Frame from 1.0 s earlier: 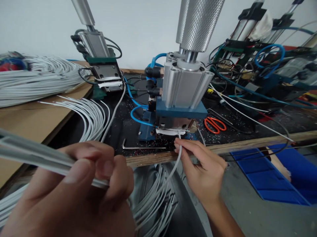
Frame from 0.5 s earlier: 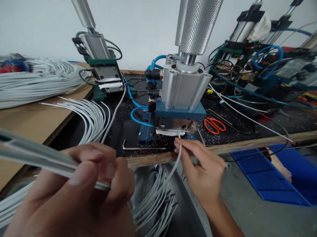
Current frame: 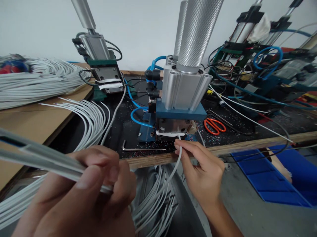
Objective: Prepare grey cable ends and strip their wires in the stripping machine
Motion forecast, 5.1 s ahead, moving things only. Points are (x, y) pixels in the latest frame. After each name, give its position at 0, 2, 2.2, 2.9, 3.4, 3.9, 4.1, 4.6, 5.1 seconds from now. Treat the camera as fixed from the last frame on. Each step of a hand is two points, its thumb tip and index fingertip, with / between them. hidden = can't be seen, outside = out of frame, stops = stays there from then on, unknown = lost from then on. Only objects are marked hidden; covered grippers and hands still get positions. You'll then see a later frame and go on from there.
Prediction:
bunch of grey cables: (59, 166) (141, 192) (141, 192) (151, 203) (143, 205) (136, 216) (134, 218) (139, 217) (136, 216)
single grey cable: (179, 156) (162, 209) (163, 209) (169, 222) (171, 213) outside outside outside outside
left hand: (108, 165)/(96, 166) (161, 189)/(157, 187) (163, 189)/(158, 191) (157, 205)/(159, 214) (153, 209)/(156, 214) (162, 214)/(158, 227) (157, 221)/(155, 232) (147, 235)/outside (163, 216)/(157, 233)

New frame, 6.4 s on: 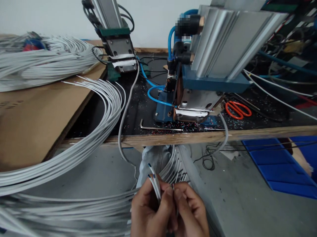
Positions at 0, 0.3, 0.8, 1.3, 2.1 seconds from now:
bunch of grey cables: (157, 188) (162, 184) (158, 176) (108, 143) hidden
single grey cable: (176, 207) (178, 204) (178, 194) (198, 149) (198, 135)
left hand: (179, 182)/(170, 196) (181, 182)/(175, 183) (177, 175)/(173, 186) (158, 145)/(144, 154) (168, 99)/(150, 111)
right hand: (179, 188)/(170, 204) (180, 186)/(170, 200) (181, 185)/(175, 184) (201, 153)/(190, 148) (201, 131)/(194, 124)

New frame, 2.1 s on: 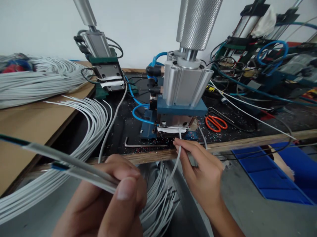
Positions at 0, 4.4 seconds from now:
single grey cable: (179, 153) (157, 225)
right hand: (182, 149)/(174, 143) (157, 221)/(150, 236)

